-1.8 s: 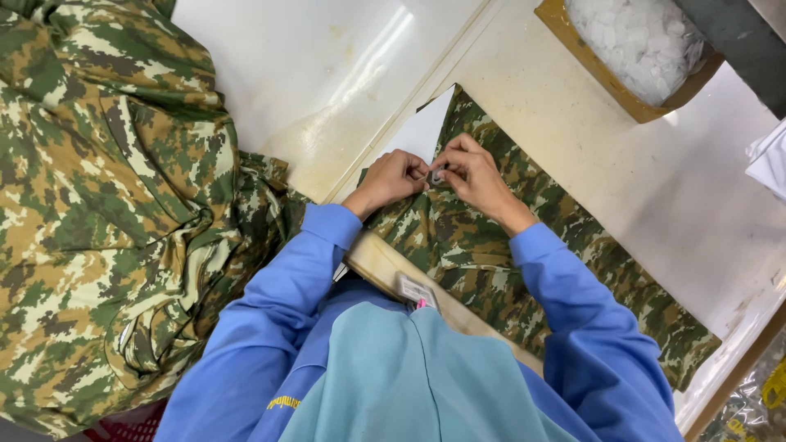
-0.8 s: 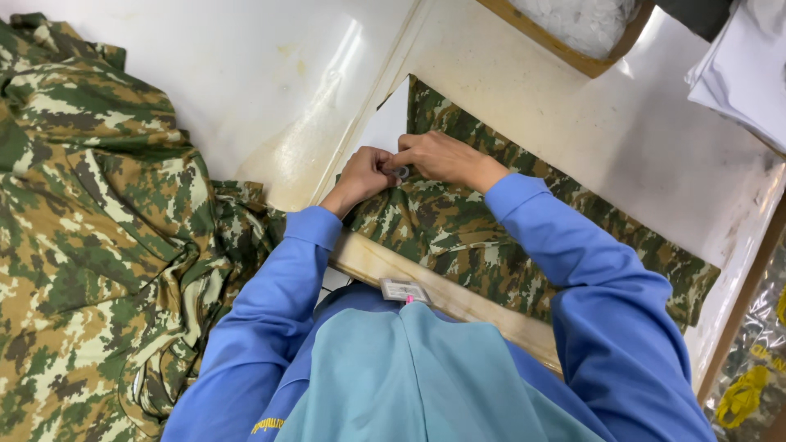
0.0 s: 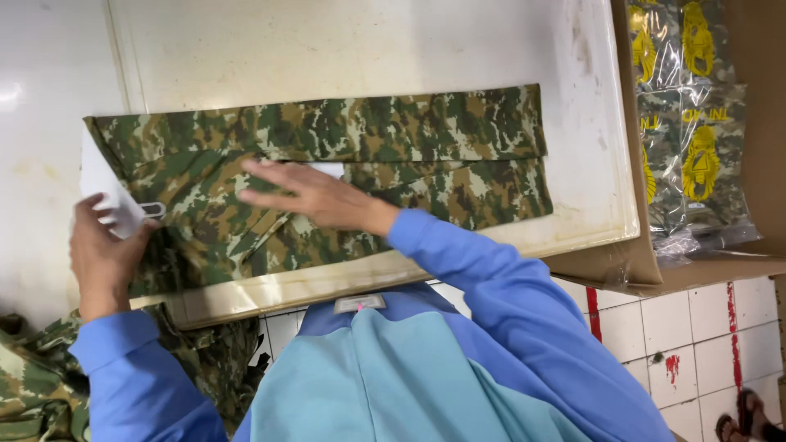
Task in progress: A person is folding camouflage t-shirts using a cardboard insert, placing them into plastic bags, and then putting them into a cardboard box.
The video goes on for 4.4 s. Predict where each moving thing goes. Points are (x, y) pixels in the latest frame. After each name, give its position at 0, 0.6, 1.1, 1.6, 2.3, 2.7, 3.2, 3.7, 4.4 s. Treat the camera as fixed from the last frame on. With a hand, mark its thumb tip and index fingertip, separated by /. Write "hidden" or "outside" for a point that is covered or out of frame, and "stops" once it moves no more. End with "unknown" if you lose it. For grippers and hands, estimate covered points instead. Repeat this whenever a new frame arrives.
folded camouflage t-shirt: (338, 172) (315, 190) (290, 233) outside (193, 203) (192, 170) outside (187, 200) (133, 249)
white cardboard insert: (103, 178) (77, 233) (77, 233) (31, 238) (245, 86) (251, 74) (40, 151) hidden hidden
left hand: (156, 228)/(122, 202) (326, 204)/(319, 172) (378, 209)/(371, 174) (211, 254)/(214, 250) (253, 154)/(242, 163) (223, 114)/(195, 92) outside (235, 304)/(232, 300) (309, 296)/(311, 293)
right hand: (304, 189)/(255, 194) (503, 151)/(524, 160) (490, 153)/(474, 95) (101, 161)/(114, 137) (345, 93)/(355, 100) (344, 76)/(362, 75) (414, 92)/(423, 82) (380, 262)/(367, 258) (235, 104)/(228, 74)

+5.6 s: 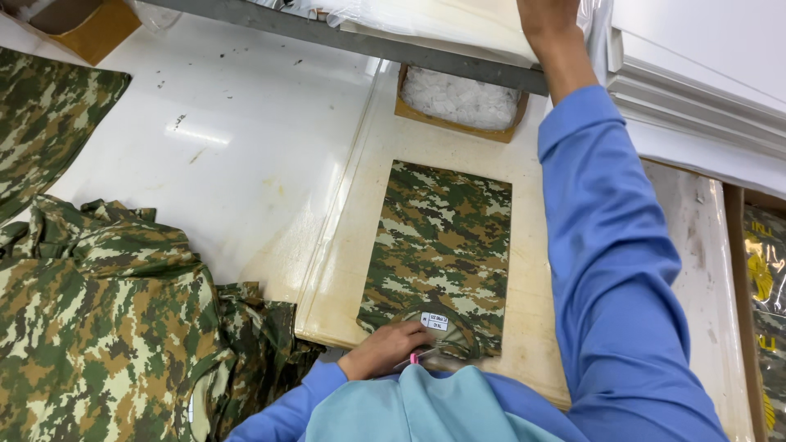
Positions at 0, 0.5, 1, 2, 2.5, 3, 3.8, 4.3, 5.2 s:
clear plastic bag with yellow emblem: hidden (522, 215) (566, 254) (513, 262) (495, 189) (520, 131) (500, 123) (475, 122) (496, 149)
left hand: (424, 357)/(436, 342) (479, 300)/(494, 246) (487, 244)/(489, 232) (489, 209)/(501, 206) (436, 149)/(455, 153) unknown

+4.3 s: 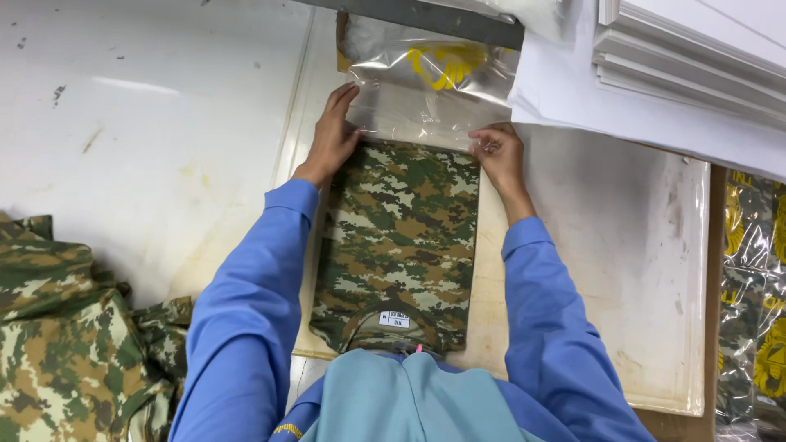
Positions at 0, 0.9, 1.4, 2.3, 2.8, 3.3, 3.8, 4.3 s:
folded camouflage t-shirt: (399, 243) (399, 243) (381, 247) (386, 262) (397, 252) (395, 257) (395, 257) (377, 273)
clear plastic bag with yellow emblem: (432, 80) (458, 115) (465, 111) (445, 108) (437, 103) (410, 114) (400, 175) (380, 275)
left hand: (357, 137)/(359, 95) (362, 150)/(368, 99) (345, 164)/(346, 167) (357, 173)/(353, 167) (343, 194)/(347, 190) (327, 210)/(317, 191) (330, 281)/(321, 276) (320, 406)/(319, 396)
right hand: (471, 154)/(472, 140) (468, 233)/(464, 218) (372, 151)/(371, 139) (358, 160)/(354, 159) (424, 189)/(412, 186) (485, 222)/(488, 208) (463, 282)/(464, 270) (458, 388)/(455, 383)

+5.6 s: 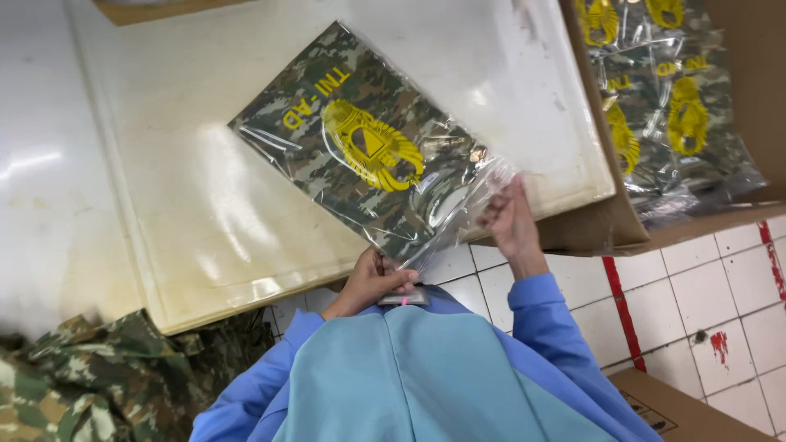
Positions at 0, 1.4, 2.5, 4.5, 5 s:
camouflage t-shirt: (61, 399) (61, 399) outside (328, 199) (300, 157)
left hand: (415, 284)/(403, 266) (298, 287)/(284, 269) outside outside (197, 164)/(170, 122)
right hand: (521, 180)/(491, 192) (642, 46)/(640, 52) outside (552, 27)/(562, 40) (343, 44)/(347, 30)

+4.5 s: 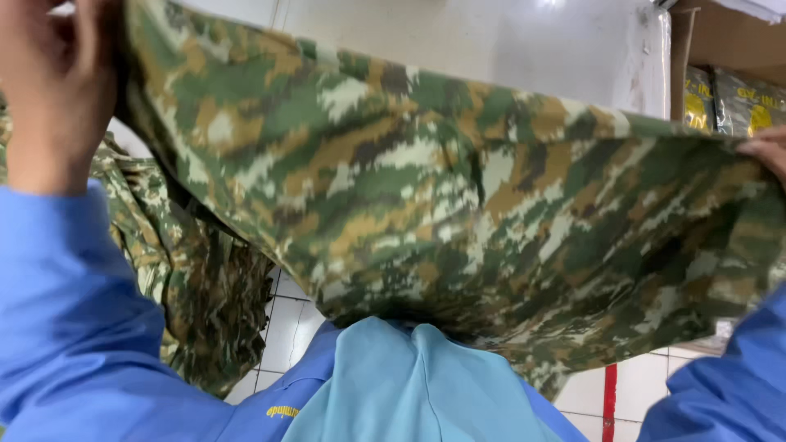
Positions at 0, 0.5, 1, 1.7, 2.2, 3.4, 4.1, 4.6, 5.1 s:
camouflage t-shirt: (454, 209) (417, 153) (422, 108) (417, 144) (423, 156) (417, 148) (417, 131) (409, 122) (409, 122)
left hand: outside/(99, 20) (359, 133)/(358, 92) (299, 6)/(303, 4) (263, 61)/(251, 61) (243, 86)/(224, 74) (273, 143)/(258, 118) (242, 133)/(227, 131) (216, 136)/(197, 135) (279, 175)/(282, 161)
right hand: (741, 148)/(743, 162) (515, 93)/(523, 83) (554, 48)/(570, 30) (566, 81)/(583, 61) (595, 216)/(613, 215) (565, 202)/(582, 181) outside outside outside

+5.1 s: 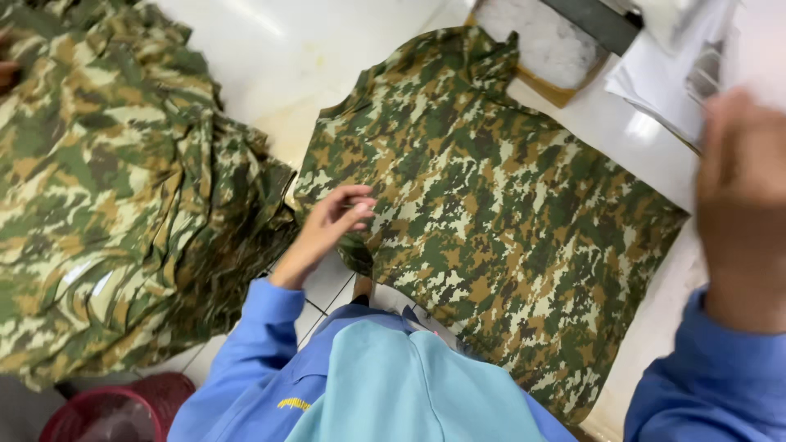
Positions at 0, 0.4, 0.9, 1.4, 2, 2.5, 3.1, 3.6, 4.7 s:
camouflage t-shirt: (485, 221) (485, 221) (485, 221) (485, 221) (485, 221) (485, 221) (503, 211) (508, 205) (525, 204)
white cardboard insert: (755, 68) (461, 234) (410, 145) (391, 121) (383, 114) (383, 107) (403, 112) (436, 104) (436, 104)
left hand: (364, 211)/(369, 195) (421, 245)/(434, 208) (349, 159)/(349, 140) (325, 147)/(314, 124) (325, 146)/(313, 125) (325, 145)/(311, 124) (341, 235)/(308, 224) (364, 234)/(334, 243) (337, 152)/(319, 120)
right hand: (632, 136)/(666, 169) (497, 209)/(514, 167) (445, 107)/(449, 89) (434, 101)/(441, 87) (434, 101)/(441, 87) (435, 101)/(443, 87) (480, 208)/(480, 180) (473, 216)/(473, 187) (472, 227)/(487, 213)

